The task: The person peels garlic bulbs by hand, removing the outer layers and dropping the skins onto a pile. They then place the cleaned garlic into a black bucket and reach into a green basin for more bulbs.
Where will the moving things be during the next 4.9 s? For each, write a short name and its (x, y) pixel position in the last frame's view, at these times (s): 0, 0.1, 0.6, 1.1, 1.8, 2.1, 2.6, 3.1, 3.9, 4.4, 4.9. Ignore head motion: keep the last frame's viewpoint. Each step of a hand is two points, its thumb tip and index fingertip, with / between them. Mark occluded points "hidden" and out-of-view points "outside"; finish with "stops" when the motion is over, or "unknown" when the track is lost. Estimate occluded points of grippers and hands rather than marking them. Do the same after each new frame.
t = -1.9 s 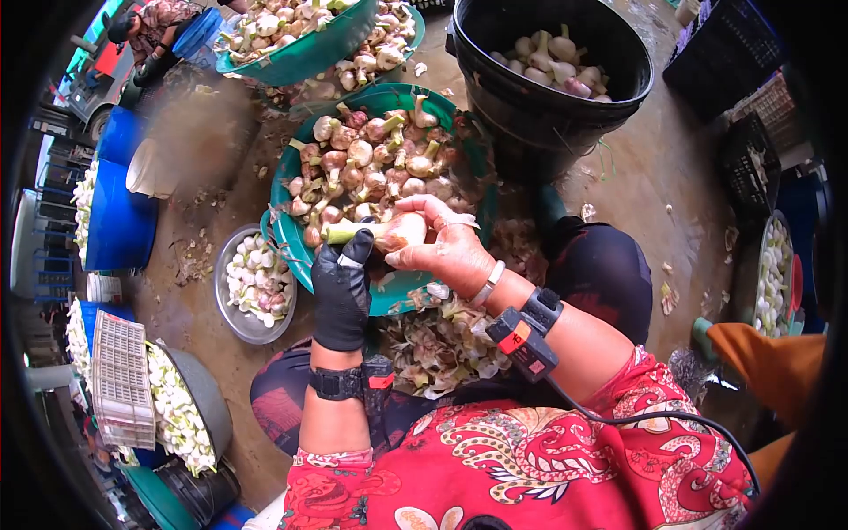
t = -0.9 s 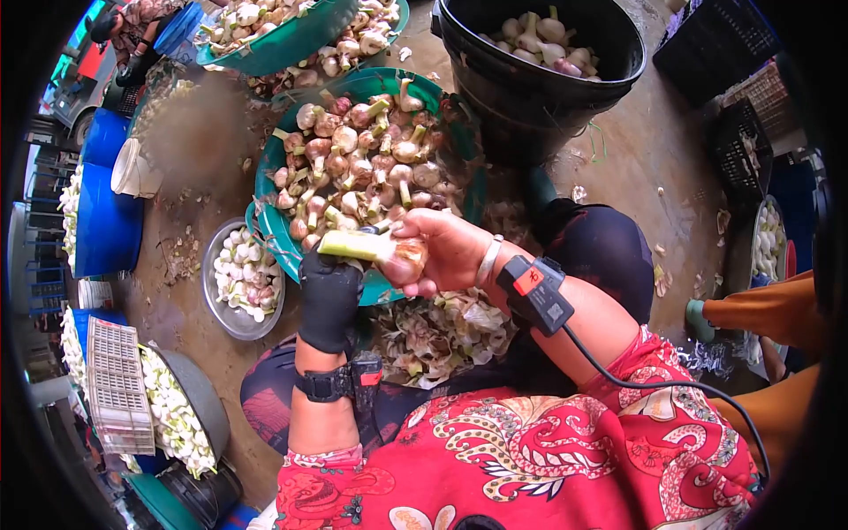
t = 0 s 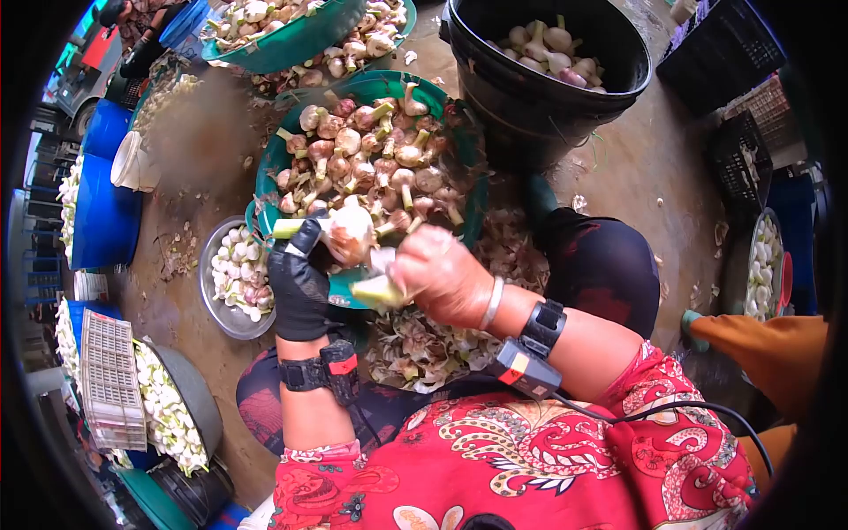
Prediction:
garlic bulb with long green stem: (347, 232) (339, 228) (391, 236) (380, 237) (397, 230) (404, 232) (407, 242) (352, 229) (360, 220) (405, 230) hidden
left hand: (312, 227)/(327, 215) (301, 227)/(315, 214) (374, 238)/(362, 214) (361, 234)/(351, 218) (365, 232)/(363, 208) (365, 243)/(365, 215) (369, 255)/(369, 229) (316, 229)/(331, 215) (321, 221)/(345, 207) (349, 220)/(377, 210) (387, 203)/(380, 185)
right hand: (409, 286)/(407, 278) (430, 318)/(428, 311) (413, 245)/(415, 233) (418, 271)/(415, 264) (398, 264)/(390, 197) (407, 236)/(394, 208) (424, 222)/(400, 234) (406, 275)/(400, 272) (448, 189)/(439, 195) (430, 216)/(436, 237) (447, 306)/(429, 295)

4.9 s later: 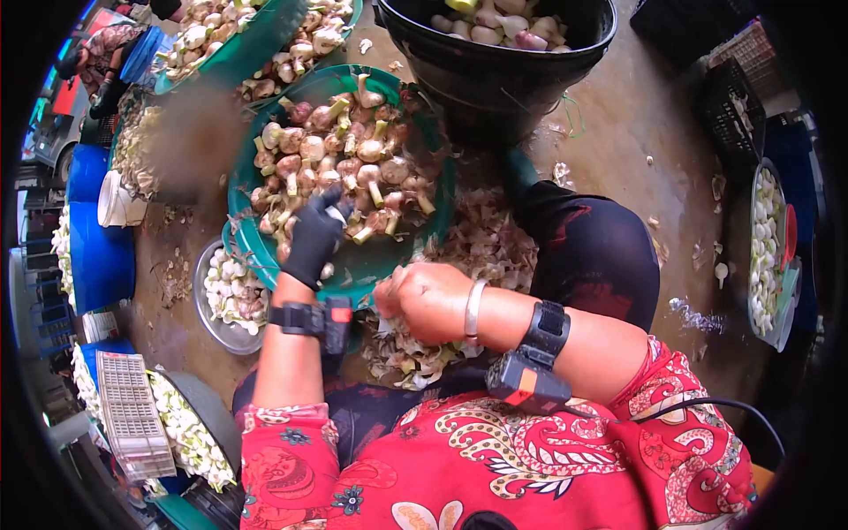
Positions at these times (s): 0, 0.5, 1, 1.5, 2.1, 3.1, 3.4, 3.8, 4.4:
garlic bulb with short stem: hidden (367, 218) (343, 240) (344, 251) (352, 247) (367, 268) (361, 230) (312, 234) outside
left hand: (344, 209)/(336, 190) (353, 219)/(360, 223) (300, 251)/(313, 237) (306, 277)/(307, 251) (312, 278)/(314, 253) (288, 268)/(293, 241) (330, 281)/(317, 233) (287, 261)/(299, 243) (374, 213)/(370, 193)
right hand: (409, 313)/(389, 304) (395, 258)/(374, 213) (335, 287)/(326, 208) (340, 221)/(316, 241) (346, 217)/(325, 249) (358, 227)/(310, 280) (348, 261)/(336, 212) (356, 283)/(343, 267) (416, 305)/(416, 291)

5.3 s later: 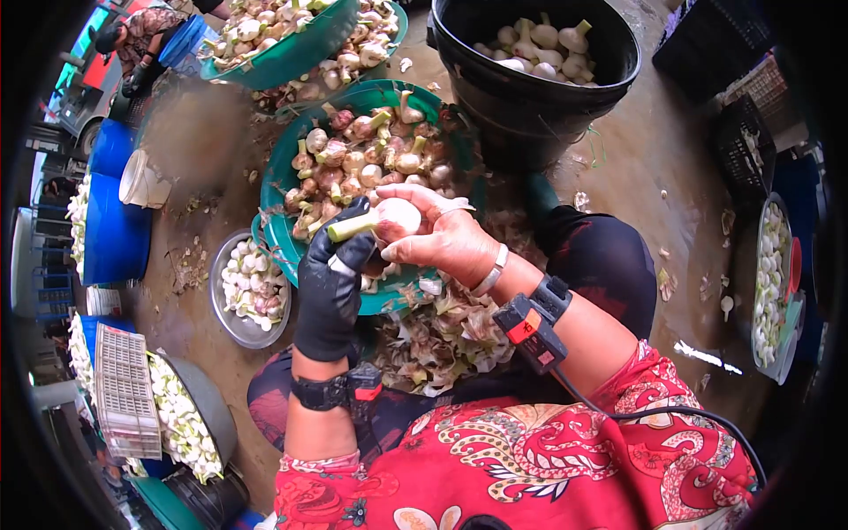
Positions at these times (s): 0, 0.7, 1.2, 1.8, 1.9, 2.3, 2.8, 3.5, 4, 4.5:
round garlic bulb: (395, 219) (392, 237) (404, 238) (373, 253) (344, 230) (364, 193) (568, 71) stops
small garlic bulb: hidden hidden hidden hidden hidden hidden hidden (420, 216) (390, 228) (388, 233)
left hand: (356, 235)/(364, 211) (364, 248)/(369, 230) (369, 248)/(366, 223) (359, 247)/(362, 231) (334, 243)/(337, 226) (300, 189)/(329, 177) (438, 258)/(432, 239) (375, 222)/(372, 197) (356, 226)/(371, 215) (370, 241)/(376, 219)
right hand: (388, 252)/(378, 199) (390, 228)/(392, 230) (407, 235)/(396, 229) (390, 223)/(383, 220) (393, 232)/(382, 222) (457, 253)/(459, 252) (459, 218)/(459, 198) (420, 217)/(425, 198) (386, 252)/(383, 213) (401, 218)/(386, 224)

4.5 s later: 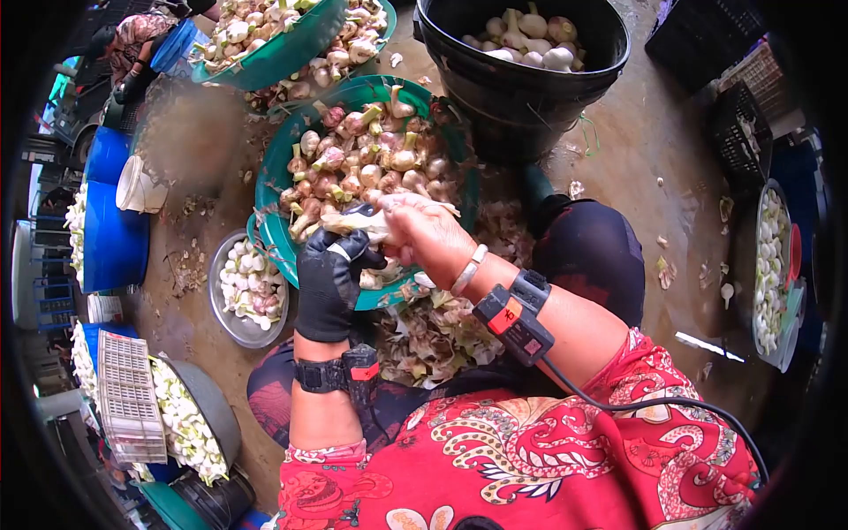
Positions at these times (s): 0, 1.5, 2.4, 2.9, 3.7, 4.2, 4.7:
small garlic bulb: (379, 227) (375, 225) (394, 219) (359, 225) (512, 49) stops
large pinkish garlic bulb: hidden hidden hidden (399, 257) (398, 255) (376, 218) (386, 225)
left hand: (359, 235)/(365, 213) (362, 251)/(364, 231) (386, 261)/(372, 227) (328, 224)/(337, 203) (393, 263)/(382, 241) (323, 228)/(342, 210) (348, 240)/(354, 224)
right hand: (389, 211)/(375, 217) (376, 222)/(370, 215) (395, 210)/(385, 216) (451, 292)/(448, 293) (439, 225)/(433, 200) (370, 257)/(366, 185) (383, 214)/(376, 191)

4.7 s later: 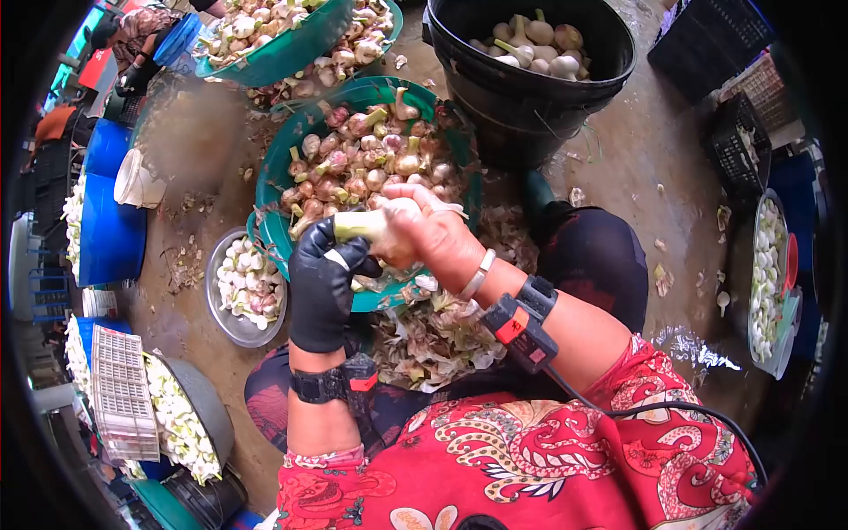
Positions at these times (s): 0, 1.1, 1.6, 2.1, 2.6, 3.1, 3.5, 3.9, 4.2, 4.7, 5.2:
large pinkish garlic bulb: (394, 228) (415, 222) (415, 232) (378, 251) (392, 235) (406, 249) (382, 233) (354, 221) (396, 219) (477, 46) (477, 46)
left hand: (356, 242)/(361, 226) (347, 239)/(346, 216) (394, 254)/(378, 217) (338, 247)/(345, 228) (358, 244)/(355, 217) (381, 253)/(375, 223) (333, 230)/(351, 213) (315, 229)/(345, 217) (354, 223)/(369, 216) (416, 232)/(418, 223) (399, 222)/(402, 221)
right hand: (393, 217)/(385, 194) (434, 192)/(383, 225) (416, 184)/(393, 180) (415, 233)/(406, 230) (423, 227)/(424, 217) (434, 244)/(438, 238) (413, 250)/(404, 207) (450, 186)/(446, 194) (446, 316)/(443, 312) (454, 250)/(449, 235) (440, 214)/(432, 175)

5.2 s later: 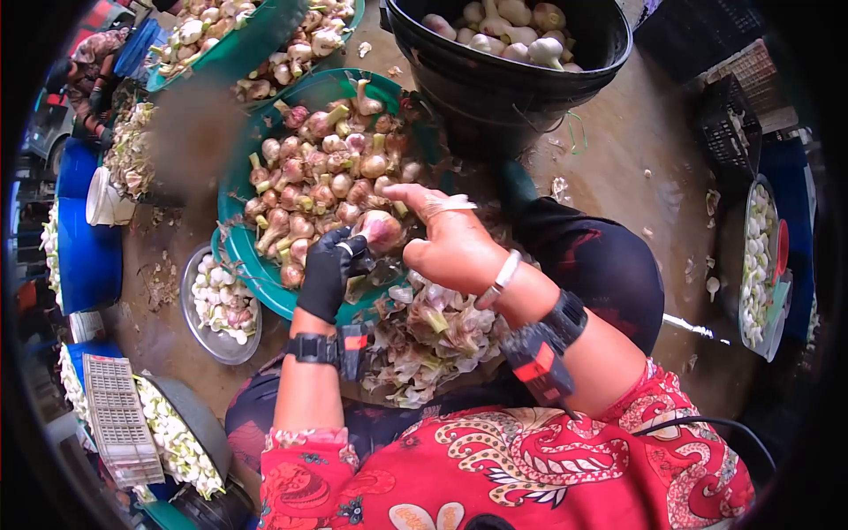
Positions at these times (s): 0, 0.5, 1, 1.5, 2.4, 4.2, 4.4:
purple-streaked garlic bulb: (380, 231) (344, 294) (359, 278) (364, 263) (362, 256) hidden hidden
left hand: (364, 239)/(368, 236) (299, 274)/(322, 263) (315, 279)/(335, 266) (330, 289)/(332, 269) (330, 287)/(329, 269) (347, 282)/(343, 263) (344, 280)/(334, 265)
right hand: (404, 239)/(393, 192) (341, 284)/(336, 244) (346, 269)/(357, 230) (352, 257)/(361, 220) (349, 280)/(352, 220) (422, 209)/(420, 205) (418, 218)/(418, 212)

